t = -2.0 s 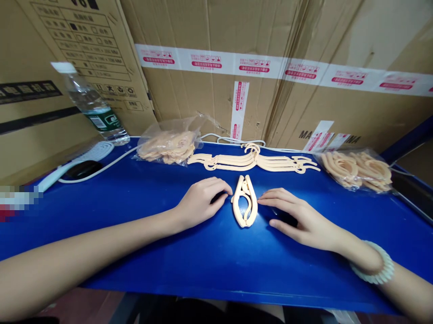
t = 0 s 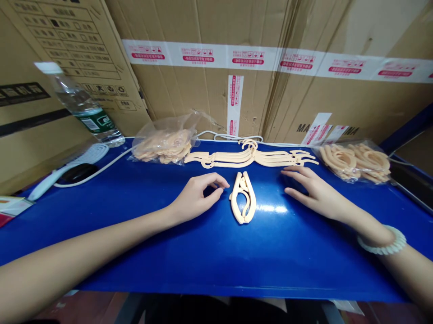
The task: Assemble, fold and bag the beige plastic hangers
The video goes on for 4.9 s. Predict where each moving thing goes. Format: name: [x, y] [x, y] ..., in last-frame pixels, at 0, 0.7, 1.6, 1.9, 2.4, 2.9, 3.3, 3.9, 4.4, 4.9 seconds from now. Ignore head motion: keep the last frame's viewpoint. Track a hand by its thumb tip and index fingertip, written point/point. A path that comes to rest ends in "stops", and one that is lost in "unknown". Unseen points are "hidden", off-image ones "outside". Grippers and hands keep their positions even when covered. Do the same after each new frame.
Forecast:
beige folding plastic hanger: [252, 160] [255, 161] [258, 159] [266, 151] [262, 152] [250, 156] [250, 156] [255, 184] [248, 198] [254, 187]
left hand: [221, 188]/[228, 188] [221, 188]/[228, 189] [223, 187]/[228, 184] [223, 184]/[224, 176] [219, 173]/[209, 151] [221, 178]/[226, 167] [220, 178]/[225, 168] [226, 178]/[223, 167] [233, 187]/[223, 165] [239, 201]/[245, 180]
right hand: [284, 189]/[277, 174] [290, 180]/[284, 169] [293, 177]/[293, 177] [297, 171]/[299, 171] [297, 174]/[292, 169] [297, 176]/[286, 170] [305, 175]/[292, 170] [299, 171]/[293, 162] [271, 204]/[259, 195] [272, 208]/[256, 183]

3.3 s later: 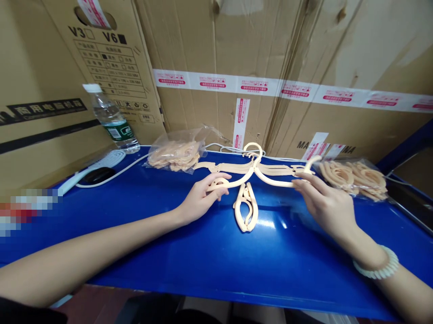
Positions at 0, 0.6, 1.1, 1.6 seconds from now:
beige folding plastic hanger: [254, 168] [257, 193] [251, 204] [256, 195]
left hand: [225, 187]/[230, 178] [231, 187]/[229, 177] [238, 196]/[229, 176] [242, 209]/[248, 190]
right hand: [302, 188]/[291, 183] [297, 184]/[291, 176] [272, 212]/[261, 204] [272, 216]/[258, 193]

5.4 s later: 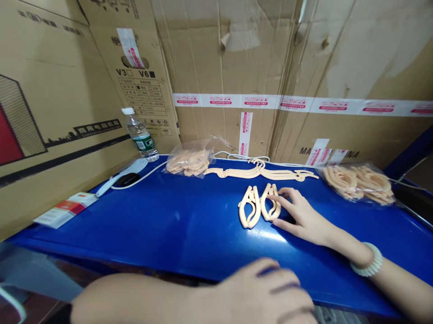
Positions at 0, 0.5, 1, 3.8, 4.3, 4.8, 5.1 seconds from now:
beige folding plastic hanger: [250, 208] [245, 197] [244, 192] stops
beige folding plastic hanger: [271, 203] [265, 203] [261, 195] stops
beige folding plastic hanger: [260, 172] [260, 172] [260, 172] [260, 172] [260, 174] [262, 174] [269, 159]
left hand: outside [239, 220]/[252, 216] [243, 217]/[251, 209] unknown
right hand: [274, 221]/[267, 197] [266, 220]/[255, 198] [263, 213]/[253, 192] [289, 188]/[283, 179] [290, 188]/[284, 179] [290, 186]/[289, 187] [297, 179]/[299, 178]

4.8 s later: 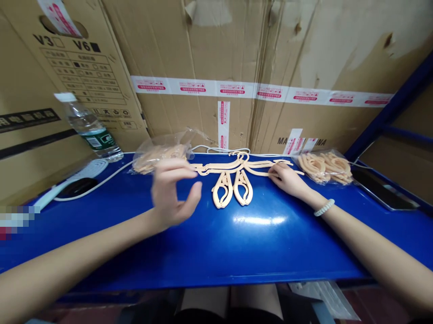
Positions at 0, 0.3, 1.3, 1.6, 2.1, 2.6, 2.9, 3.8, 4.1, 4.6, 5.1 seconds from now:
beige folding plastic hanger: [243, 166] [250, 150] [232, 165] [233, 166] [231, 165] [235, 188] [235, 201] [236, 197] [237, 199] [264, 185] [258, 189]
left hand: [200, 176]/[197, 171] [206, 180]/[206, 175] [212, 182]/[212, 176] [213, 183]/[212, 179] [212, 183]/[212, 179] [213, 180]/[206, 170] [227, 196]/[223, 185] [228, 205]/[231, 197] [223, 208]/[235, 197] [219, 206]/[234, 190] [232, 230]/[240, 202]
right hand: [270, 174]/[270, 176] [277, 167]/[278, 166] [269, 182]/[263, 179] [277, 180]/[270, 176] [269, 180]/[265, 176] [268, 179]/[265, 172] [252, 193]/[255, 183] [249, 206]/[238, 196] [249, 206]/[241, 202] [263, 188]/[258, 179] [257, 207]/[250, 183]

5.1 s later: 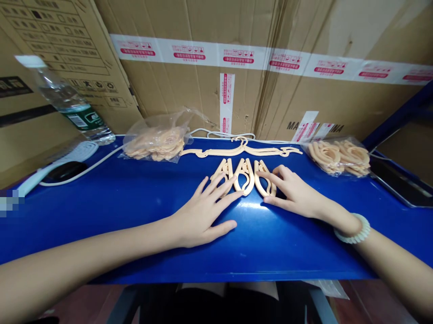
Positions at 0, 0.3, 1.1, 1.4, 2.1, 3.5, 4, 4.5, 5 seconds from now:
beige folding plastic hanger: [221, 178] [217, 178] [218, 176] [217, 175] [216, 174] [213, 175] stops
beige folding plastic hanger: [243, 148] [243, 148] [243, 148] [243, 148] [243, 148] [243, 148] [243, 148] [251, 149] [272, 120]
left hand: [234, 223]/[244, 194] [235, 224]/[244, 193] [215, 194]/[226, 178] [216, 179]/[221, 172] [209, 172]/[210, 169] [207, 166]/[209, 172] [209, 166]/[209, 166] [207, 167]/[205, 165] [204, 164]/[204, 152]
right hand: [263, 200]/[256, 172] [258, 200]/[253, 172] [264, 197]/[257, 173] [265, 199]/[258, 172] [271, 184]/[270, 177] [274, 174]/[267, 166] [273, 170]/[271, 153] [283, 164]/[282, 166] [300, 154]/[299, 150]

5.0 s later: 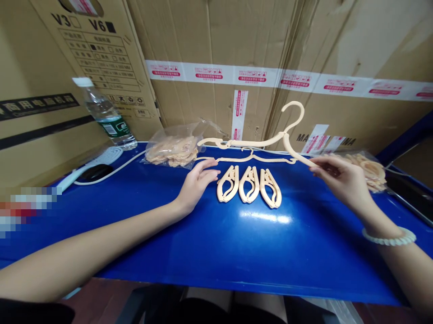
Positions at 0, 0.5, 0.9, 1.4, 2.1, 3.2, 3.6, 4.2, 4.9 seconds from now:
beige folding plastic hanger: [283, 135] [260, 161] [253, 165] [253, 165] [255, 169] [253, 201] [257, 202] [299, 190] [283, 189]
left hand: [217, 173]/[217, 161] [227, 181]/[223, 157] [225, 178]/[229, 170] [224, 177]/[226, 171] [226, 178]/[228, 171] [244, 202]/[244, 198] [243, 205]/[251, 196] [238, 213]/[250, 198] [245, 231]/[249, 202]
right hand: [311, 167]/[309, 163] [292, 181]/[295, 180] [293, 180]/[286, 179] [305, 180]/[291, 170] [291, 177]/[290, 170] [268, 210]/[255, 196] [270, 214]/[257, 197] [296, 200]/[286, 177] [280, 207]/[275, 178]

